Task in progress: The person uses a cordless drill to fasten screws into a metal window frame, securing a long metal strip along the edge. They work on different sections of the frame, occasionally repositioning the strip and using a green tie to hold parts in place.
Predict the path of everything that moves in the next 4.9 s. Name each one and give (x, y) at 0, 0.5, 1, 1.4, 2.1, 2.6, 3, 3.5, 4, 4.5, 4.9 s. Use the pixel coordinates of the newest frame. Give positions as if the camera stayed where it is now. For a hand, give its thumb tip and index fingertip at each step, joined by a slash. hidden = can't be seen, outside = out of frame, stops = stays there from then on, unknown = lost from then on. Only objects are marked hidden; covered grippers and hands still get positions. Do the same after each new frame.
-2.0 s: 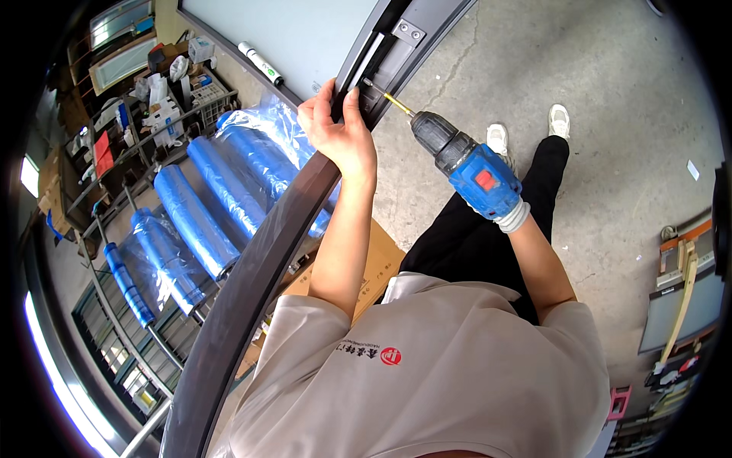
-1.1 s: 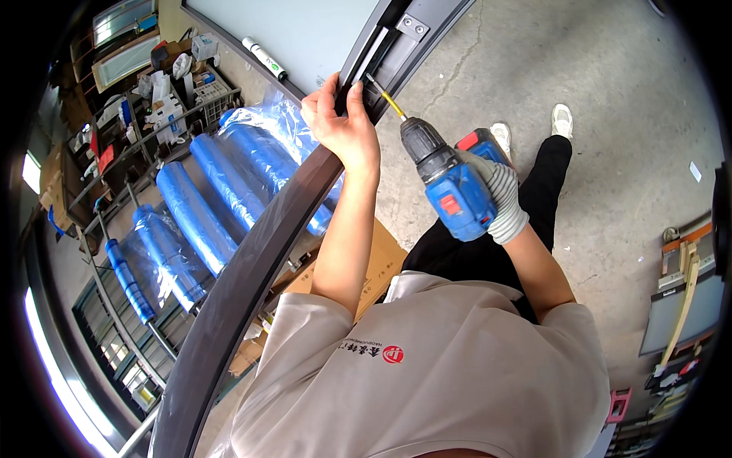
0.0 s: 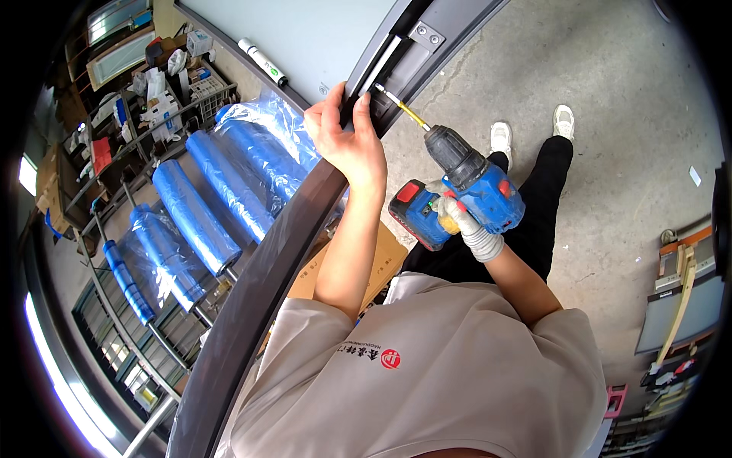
blue cordless drill: (475, 183) (470, 189) (458, 192) (475, 160) (467, 163) (467, 166) (569, 215) (691, 255) hidden hidden hidden
right hand: (442, 206)/(440, 187) (446, 207)/(449, 185) (473, 176)/(460, 174) (491, 170)/(477, 158) (458, 182)/(454, 152) (484, 148)/(488, 161) (593, 206)/(591, 213) (687, 264)/(689, 250) unknown

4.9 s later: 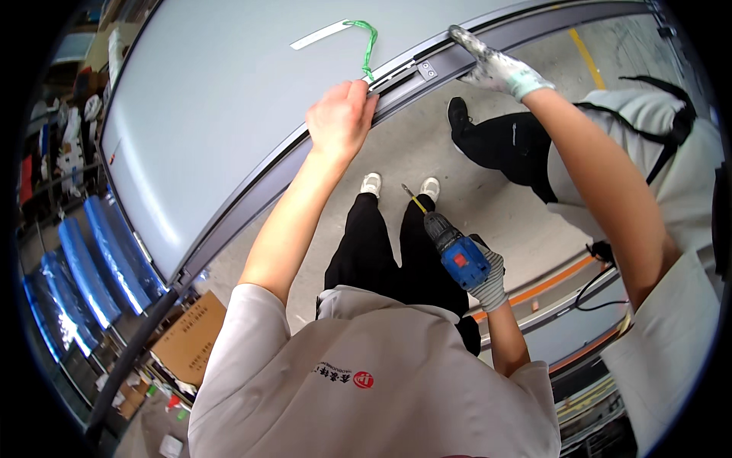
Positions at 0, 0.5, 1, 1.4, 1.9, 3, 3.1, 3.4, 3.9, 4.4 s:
blue cordless drill: (456, 252) (470, 230) (456, 227) (454, 237) (444, 241) (466, 251) (478, 251) (472, 232) (455, 227) (426, 191)
small dark screw: (323, 103) (323, 103) (323, 103) (323, 103) (323, 103) (372, 124) (386, 121) (397, 123) (393, 120) (384, 93)
left hand: (374, 100)/(361, 92) (377, 97)/(363, 83) (375, 101)/(365, 87) (382, 108)/(369, 87) (285, 159)/(275, 146) (359, 123)/(368, 124) (373, 119)/(385, 123) (388, 118)/(400, 125) (391, 112)/(392, 124) (370, 98)/(380, 98)
right hand: (453, 263)/(458, 247) (471, 240)/(469, 226) (456, 240)/(457, 221) (452, 251)/(454, 245) (439, 259)/(441, 252) (444, 262)/(450, 246) (449, 258)/(456, 242) (451, 246)/(461, 230) (466, 212)/(446, 207) (447, 187)/(423, 173)

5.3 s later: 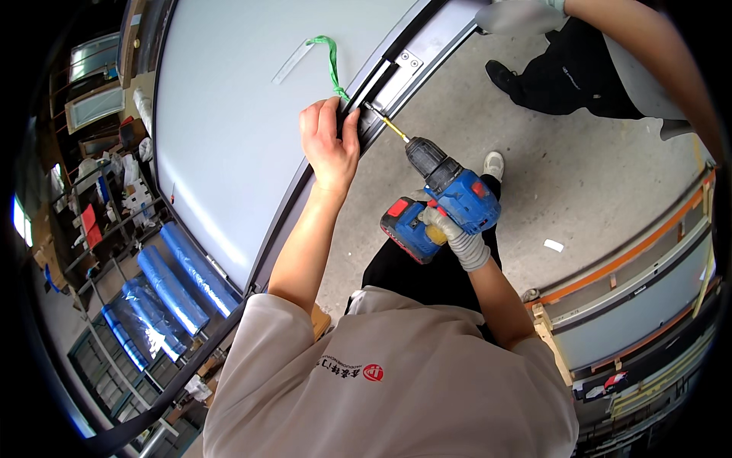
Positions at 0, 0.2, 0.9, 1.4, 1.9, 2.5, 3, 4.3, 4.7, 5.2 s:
blue cordless drill: (455, 189) (453, 190) (460, 181) (492, 227) (481, 225) (495, 214) (479, 179) (481, 171) (474, 177) (468, 177)
small dark screw: hidden hidden hidden hidden (334, 121) (390, 102) (386, 83) stops
left hand: (354, 112)/(339, 100) (354, 113)/(339, 100) (339, 115)/(322, 102) (323, 145)/(316, 140) (320, 120)/(327, 118) (379, 100)/(388, 105) (377, 87)/(381, 89) (363, 107)/(347, 88) stops
right hand: (427, 213)/(434, 183) (426, 215)/(446, 172) (445, 204)/(444, 182) (461, 247)/(463, 231) (448, 242)/(452, 216) (475, 233)/(476, 203) (525, 165)/(470, 162) (462, 190)/(453, 175) (454, 196)/(454, 175) (444, 196)/(448, 179)

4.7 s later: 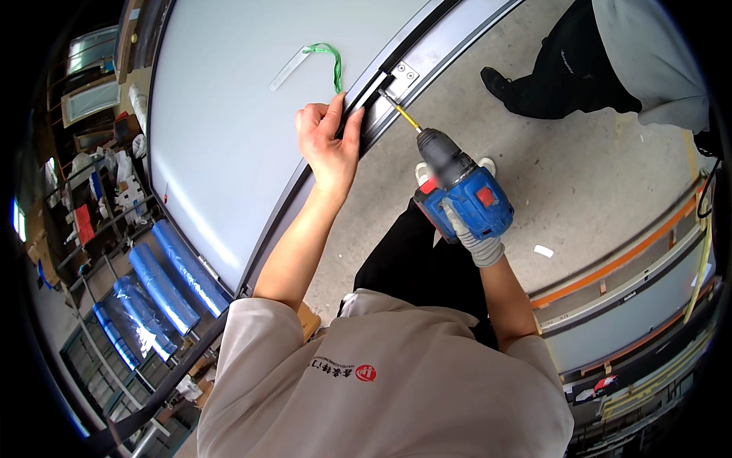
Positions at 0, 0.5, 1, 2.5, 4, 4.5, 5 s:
blue cordless drill: (467, 187) (461, 187) (481, 246) (652, 290) hidden hidden hidden
left hand: (359, 113)/(343, 96) (360, 113)/(345, 97) (363, 105)/(344, 87) (694, 248)/(694, 237) unknown
right hand: (446, 205)/(446, 185) (436, 206)/(440, 188) (487, 262)/(482, 243) (642, 298)/(641, 299) unknown

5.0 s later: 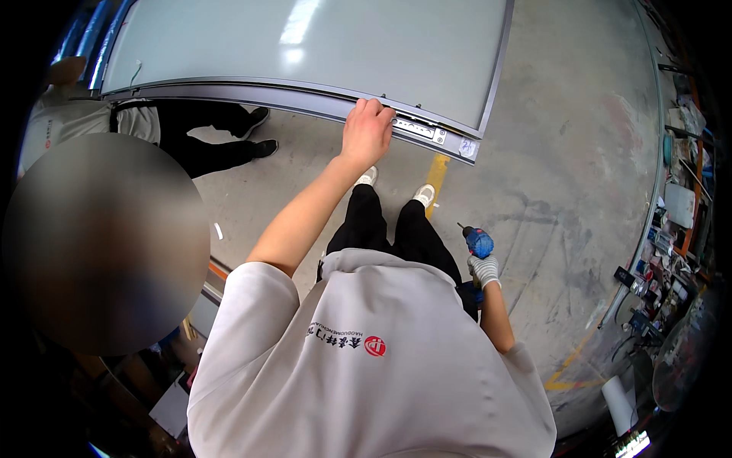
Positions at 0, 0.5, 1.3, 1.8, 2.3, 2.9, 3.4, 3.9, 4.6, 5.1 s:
blue cordless drill: (478, 243) (475, 248) (477, 233) (481, 225) (479, 233) (472, 244) (467, 243) (449, 237) (371, 256) (373, 233)
small dark screw: (384, 96) (384, 96) hidden hidden hidden hidden hidden (398, 94) (380, 123) (385, 130)
silver metal hinge: (413, 127) (416, 128) (428, 127) (421, 125) (420, 123) (416, 123) stops
left hand: (386, 125)/(393, 117) (384, 134)/(395, 123) (401, 137)/(402, 135) (403, 118)/(403, 112) (405, 123)/(408, 104) (404, 115)/(403, 85) (400, 96)/(389, 93) (397, 89)/(396, 84) (377, 115)/(382, 122) (384, 121)/(386, 129)
right hand: (472, 260)/(475, 260) (468, 265)/(470, 266) (471, 249)/(476, 247) (474, 243)/(481, 241) (475, 250)/(480, 249) (463, 262)/(468, 263) (458, 259)/(461, 256) (435, 253)/(439, 242) (344, 248)/(358, 237) (390, 237)/(367, 217)

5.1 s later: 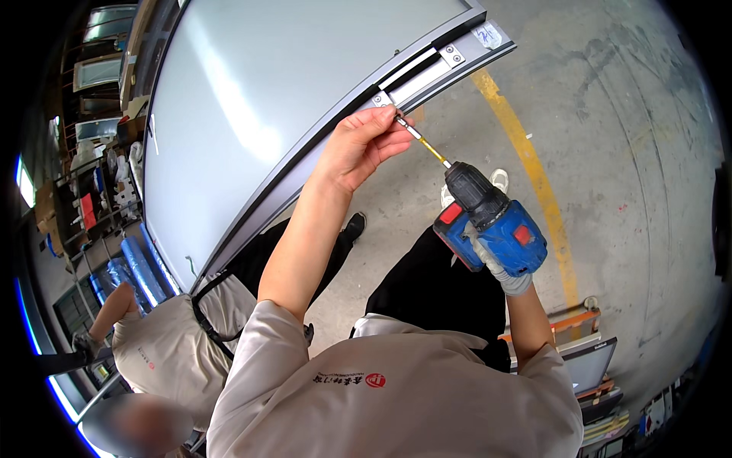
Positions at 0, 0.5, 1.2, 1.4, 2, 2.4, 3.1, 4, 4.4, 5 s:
blue cordless drill: (499, 222) (471, 198) (452, 200) (457, 199) (450, 203) (465, 198) (467, 198) (469, 190) (511, 220) (505, 225)
small dark screw: (398, 113) (400, 91) (403, 97) (401, 94) (395, 94) (397, 94) (398, 96) (398, 88) hidden hidden
small dark screw: (397, 52) (397, 52) (397, 52) (397, 52) (397, 52) (397, 52) (397, 52) (397, 52) (400, 71) (405, 103)
left hand: (387, 107)/(399, 112) (387, 92)/(393, 96) (385, 97)/(374, 76) (384, 96)/(373, 78) (382, 96)/(371, 78) (382, 94)/(372, 76) (381, 94)/(370, 77) (383, 90)/(372, 70) (395, 53)/(385, 59) (393, 91)/(400, 92)
right hand: (518, 210)/(479, 213) (494, 180)/(469, 185) (468, 186)/(443, 181) (443, 215)/(424, 199) (418, 222)/(422, 205) (428, 216)/(429, 200) (445, 208)/(432, 198) (430, 210)/(432, 197) (475, 241)/(477, 220) (472, 252)/(479, 220)

